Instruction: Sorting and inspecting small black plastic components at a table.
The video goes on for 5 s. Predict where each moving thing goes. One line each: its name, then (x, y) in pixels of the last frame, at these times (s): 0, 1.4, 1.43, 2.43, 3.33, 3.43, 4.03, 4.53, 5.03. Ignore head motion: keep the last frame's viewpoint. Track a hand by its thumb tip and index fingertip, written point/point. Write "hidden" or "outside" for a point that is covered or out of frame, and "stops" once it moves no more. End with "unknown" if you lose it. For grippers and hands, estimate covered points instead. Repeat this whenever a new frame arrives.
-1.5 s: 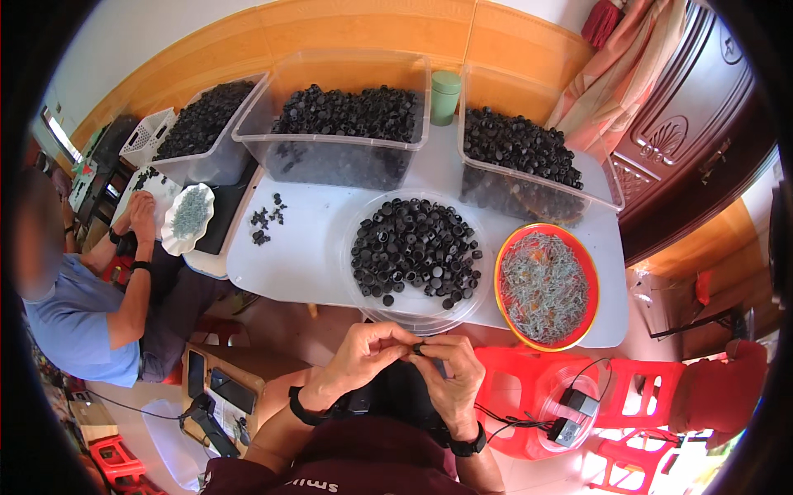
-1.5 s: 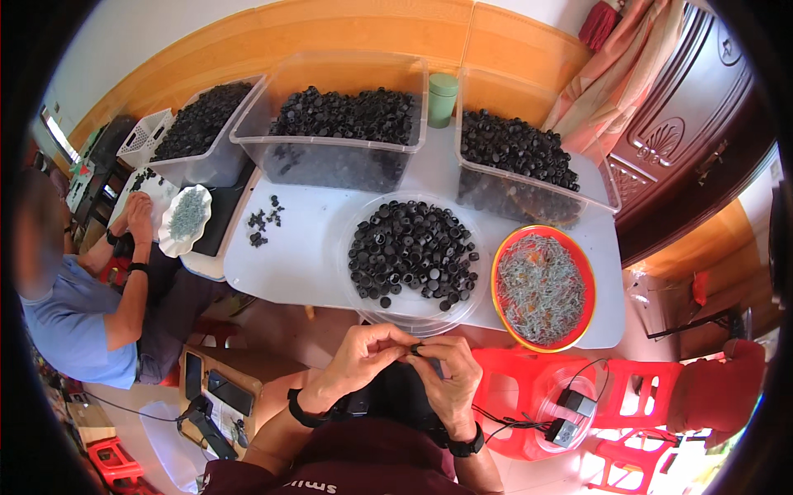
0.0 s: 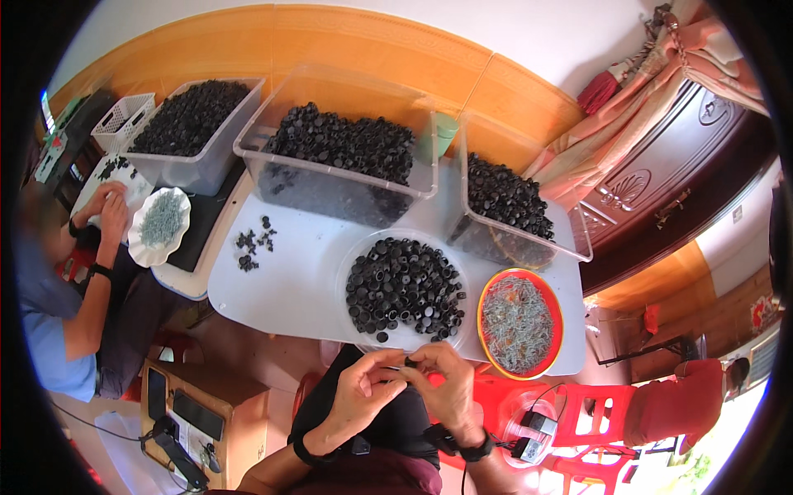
black plastic cap: (410, 363) (413, 346) (410, 349) (399, 326) hidden hidden hidden hidden hidden
small black plastic insert: hidden hidden hidden (435, 338) (395, 373) (395, 378) (389, 380) stops
left hand: (402, 383)/(404, 357) (409, 361)/(410, 333) (409, 361)/(412, 335) (402, 334)/(408, 321) (393, 379)/(397, 366) (391, 384)/(395, 371) (386, 385)/(389, 375) stops
right hand: (406, 369)/(414, 358) (420, 343)/(419, 335) (421, 345)/(419, 338) (442, 344)/(444, 334) (494, 342)/(496, 332) (498, 343)/(498, 332) (514, 324)/(513, 318) (522, 318)/(515, 308) (524, 318)/(519, 306)

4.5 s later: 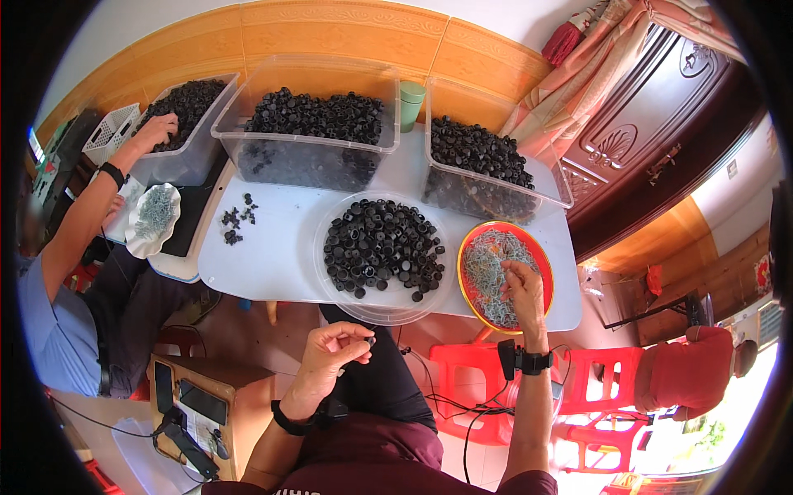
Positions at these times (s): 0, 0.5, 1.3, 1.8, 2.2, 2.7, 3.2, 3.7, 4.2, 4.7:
small black plastic insert: (370, 340) (371, 341) (370, 348) (370, 349) (383, 350) (411, 344) (418, 348) (405, 345) (373, 353) (376, 351)
black plastic cap: (416, 296) (416, 296) (416, 296) (416, 296) (416, 296) (416, 296) (416, 296) (389, 323) (368, 344) (376, 346)
small metal spring: hidden (503, 259) (374, 344) hidden hidden hidden hidden hidden hidden hidden
left hand: (367, 345)/(369, 333) (367, 346)/(370, 334) (362, 353)/(365, 339) (367, 354)/(369, 342) (372, 348)/(375, 342) (388, 303)/(390, 293) (416, 300)/(416, 290) (378, 321)/(389, 310) (352, 342)/(362, 329) (359, 347)/(365, 328)
right hand: (510, 274)/(503, 265) (510, 273)/(505, 262) (382, 348)/(376, 339) (381, 351)/(378, 342) (383, 355)/(383, 342) (409, 350)/(414, 338) (413, 354)/(420, 344) (402, 354)/(411, 341) (371, 363)/(377, 345) (375, 361)/(379, 345)

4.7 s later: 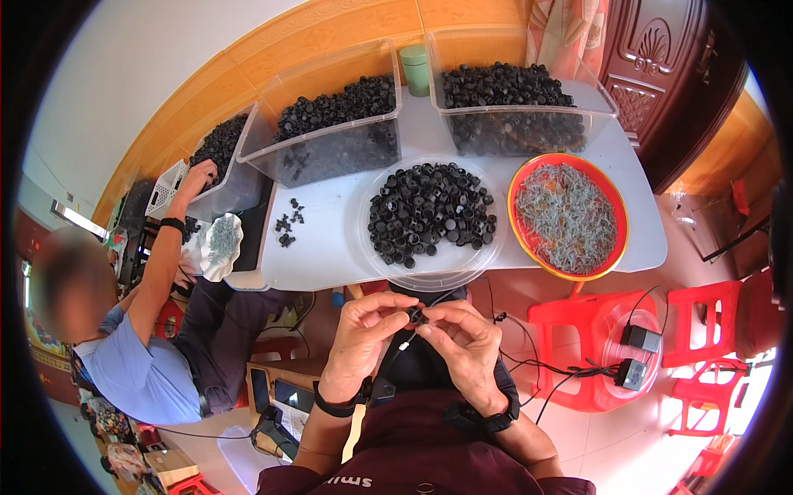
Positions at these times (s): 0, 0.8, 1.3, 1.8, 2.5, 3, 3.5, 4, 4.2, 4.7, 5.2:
black plastic cap: (415, 314) (415, 319) (417, 320) (417, 321) (415, 328) (426, 350) (448, 345) (453, 320) (450, 309) (419, 277) (420, 259)
left hand: (405, 318)/(410, 298) (408, 329)/(410, 307) (410, 326)/(413, 306) (410, 329)/(415, 310) (411, 333)/(414, 312) (422, 346)/(425, 329) (439, 343)/(447, 327) (447, 322)/(455, 307) (445, 312)/(452, 300) (416, 279)/(419, 276) (418, 263)/(428, 254)
right hand: (423, 330)/(424, 313) (421, 333)/(428, 318) (422, 334)/(429, 320) (423, 334)/(429, 322) (422, 339)/(433, 330) (432, 355)/(442, 352) (454, 347)/(465, 345) (458, 326)/(463, 319) (455, 320)/(460, 303) (428, 289)/(425, 276) (428, 271)/(430, 250)

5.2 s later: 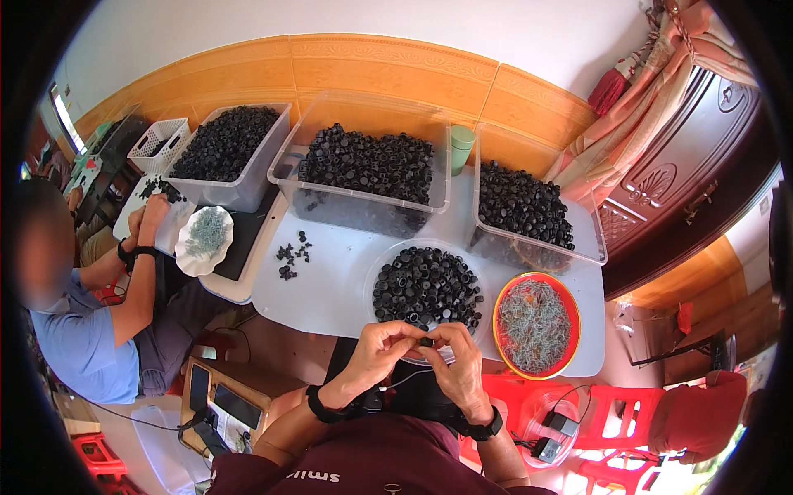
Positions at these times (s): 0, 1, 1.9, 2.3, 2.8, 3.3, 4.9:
small black plastic component: hidden hidden hidden (426, 330) (423, 329) (411, 340) (413, 343)
left hand: (417, 341)/(426, 335) (372, 331)/(379, 318) (379, 340)/(386, 334) (380, 341)/(386, 335) (407, 333)/(413, 326) (403, 340)/(408, 332) (405, 341)/(411, 335)
right hand: (423, 349)/(431, 335) (494, 269)/(499, 254) (417, 333)/(418, 324) (424, 333)/(424, 322) (424, 337)/(437, 315) (496, 332)/(501, 322) (529, 330)/(532, 319)

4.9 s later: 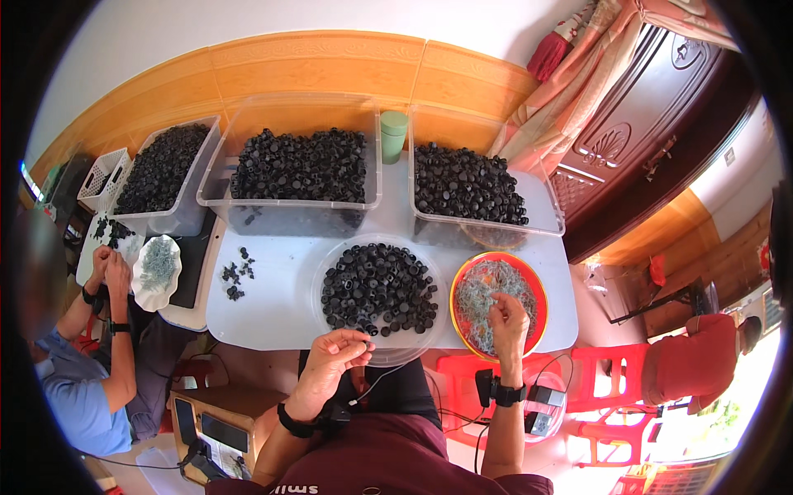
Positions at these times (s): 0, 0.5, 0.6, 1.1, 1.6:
small metal spring: (493, 297) (450, 320) (406, 339) (367, 346) (366, 346)
right hand: (491, 310)/(492, 299) (460, 317)/(452, 316) (418, 333)/(413, 329) (372, 348)/(369, 340) (373, 347)/(371, 341)

